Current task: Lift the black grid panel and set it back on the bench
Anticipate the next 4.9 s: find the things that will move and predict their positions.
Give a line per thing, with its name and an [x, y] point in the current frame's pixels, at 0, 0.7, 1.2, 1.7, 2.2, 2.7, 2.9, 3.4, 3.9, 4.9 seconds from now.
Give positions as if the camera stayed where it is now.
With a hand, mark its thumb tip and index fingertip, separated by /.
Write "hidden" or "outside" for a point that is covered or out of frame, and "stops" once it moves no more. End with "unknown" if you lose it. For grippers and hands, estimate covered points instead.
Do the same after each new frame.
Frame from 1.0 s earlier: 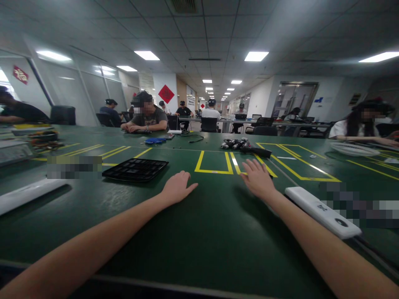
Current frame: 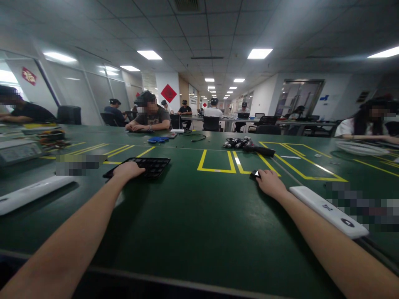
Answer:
black grid panel: [140, 168] [219, 178] [219, 182] [220, 183] [219, 183] [221, 182] [220, 182] [221, 183] [221, 182] [183, 154]
small black device with white label: [259, 175] hidden hidden hidden hidden hidden hidden hidden hidden [241, 172]
left hand: [145, 169]/[135, 169] [213, 183]/[213, 176] [201, 175]/[201, 173] [199, 171]/[199, 178] [209, 180]/[207, 181] [210, 179]/[209, 180] [209, 179]/[205, 183] [209, 176]/[207, 181] [208, 177]/[206, 179] [181, 161]/[173, 166]
right hand: [257, 177]/[258, 174] [224, 187]/[219, 177] [216, 187]/[209, 174] [218, 188]/[210, 177] [216, 188]/[208, 180] [218, 188]/[210, 177] [219, 188]/[209, 179] [220, 188]/[210, 180] [218, 188]/[210, 176] [241, 177]/[237, 169]

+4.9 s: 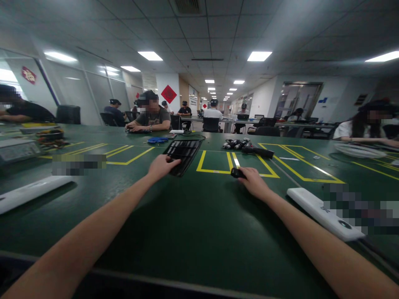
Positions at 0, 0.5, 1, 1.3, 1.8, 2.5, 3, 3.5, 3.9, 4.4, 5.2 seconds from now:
black grid panel: [182, 155] [140, 168] [142, 168] [142, 168] [142, 168] [140, 168] [199, 166] [222, 185] [220, 187] stops
small black device with white label: [240, 174] [258, 177] [262, 178] [261, 177] [261, 176] [258, 175] [221, 177] hidden hidden hidden hidden
left hand: [180, 162]/[172, 167] [148, 159]/[143, 160] [187, 176]/[188, 170] [205, 190]/[206, 184] [180, 174]/[178, 175] [138, 170]/[130, 170] [189, 166]/[185, 166] [211, 189]/[207, 180] [189, 177]/[191, 173] [202, 181]/[199, 180] [201, 187]/[202, 187]
right hand: [239, 179]/[236, 170] [251, 174]/[253, 168] [222, 190]/[221, 181] [245, 174]/[245, 164] [257, 177]/[258, 172] [255, 176]/[256, 172] [224, 183]/[222, 172] [217, 191]/[209, 178] [215, 194]/[206, 178] [214, 193]/[204, 179] [213, 195]/[203, 179]

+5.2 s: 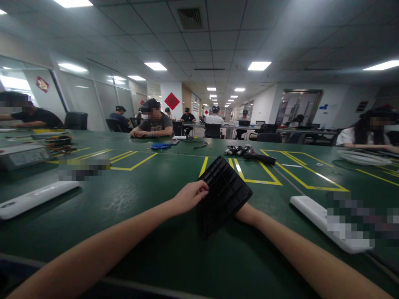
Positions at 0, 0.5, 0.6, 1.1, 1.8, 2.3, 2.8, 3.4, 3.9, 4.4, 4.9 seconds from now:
black grid panel: [223, 195] [223, 195] [223, 195] [223, 190] [153, 171] [153, 171] [153, 171] [153, 171] [154, 171] [218, 180] [223, 193]
small black device with white label: hidden hidden hidden hidden [256, 182] [259, 183] [259, 183] [259, 182] [256, 183] [233, 190] hidden
left hand: [207, 193]/[208, 193] [203, 188]/[204, 187] [205, 186]/[203, 187] [209, 193]/[205, 186] [155, 166]/[150, 168] [192, 187]/[198, 185] [190, 184]/[186, 186] [165, 160]/[165, 165] [159, 173]/[151, 175] [211, 182]/[207, 182] [211, 187]/[207, 184]
right hand: [218, 202]/[209, 186] [217, 201]/[208, 186] [218, 199]/[208, 185] [221, 198]/[212, 188] [254, 184]/[254, 176] [226, 197]/[224, 189] [257, 181]/[258, 176] [257, 185]/[258, 181] [256, 185]/[256, 179] [225, 194]/[221, 182] [220, 199]/[211, 189]

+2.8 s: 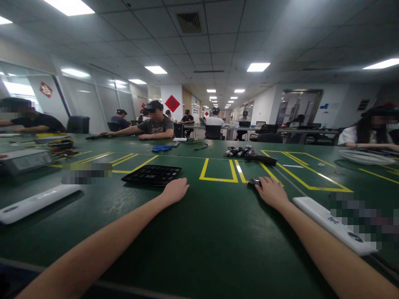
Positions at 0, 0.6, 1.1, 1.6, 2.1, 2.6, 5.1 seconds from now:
black grid panel: [152, 174] [152, 174] [154, 174] [217, 183] [221, 196] [222, 197] [216, 197]
small black device with white label: [258, 184] [258, 184] [255, 185] [231, 192] hidden hidden hidden
left hand: [189, 187]/[186, 189] [165, 163]/[164, 168] [159, 176]/[151, 178] [210, 185]/[206, 185] [210, 190]/[206, 186] [196, 178]/[194, 183] [207, 202]/[205, 192]
right hand: [256, 183]/[258, 178] [257, 186]/[257, 182] [256, 187]/[256, 181] [224, 197]/[220, 185] [219, 202]/[209, 192] [220, 203]/[212, 189] unknown

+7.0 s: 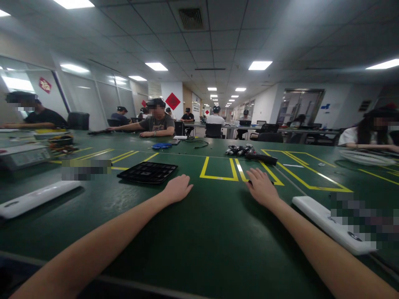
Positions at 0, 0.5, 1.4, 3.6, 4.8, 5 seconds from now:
black grid panel: [148, 173] [148, 173] [217, 179] [219, 192] [218, 189] [196, 168]
small black device with white label: [261, 184] [259, 183] [232, 190] hidden hidden [233, 183]
left hand: [193, 185]/[189, 184] [163, 159]/[164, 164] [209, 181]/[206, 180] [207, 187]/[203, 190] [205, 189]/[200, 183] [187, 174]/[182, 172]
right hand: [247, 183]/[246, 173] [259, 186]/[259, 181] [226, 193]/[222, 183] unknown

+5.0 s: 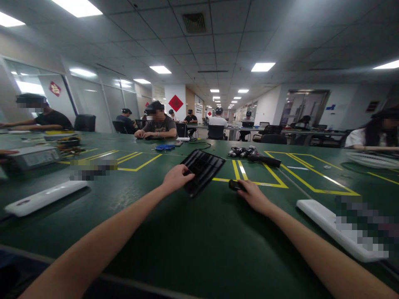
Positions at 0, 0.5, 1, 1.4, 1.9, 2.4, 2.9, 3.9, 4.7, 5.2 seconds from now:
black grid panel: [201, 170] [144, 174] [141, 175] [141, 175] [141, 174] [152, 175] [228, 189] stops
small black device with white label: [238, 186] [259, 186] [263, 188] [263, 188] [258, 187] [252, 187] hidden hidden hidden hidden
left hand: [192, 176]/[187, 175] [151, 170]/[142, 173] [192, 186]/[192, 187] [192, 185]/[191, 187] [146, 163]/[143, 168] [157, 176]/[148, 180] [221, 191]/[217, 185] [195, 180]/[196, 179] [216, 191]/[215, 189] [215, 186]/[211, 190]
right hand: [240, 191]/[236, 183] [258, 187]/[259, 182] [236, 197]/[232, 191] [233, 200]/[229, 195] [258, 187]/[260, 181] [253, 189]/[253, 182] [228, 194]/[223, 184] [228, 197]/[221, 186] [226, 196]/[218, 187] [224, 197]/[217, 186]

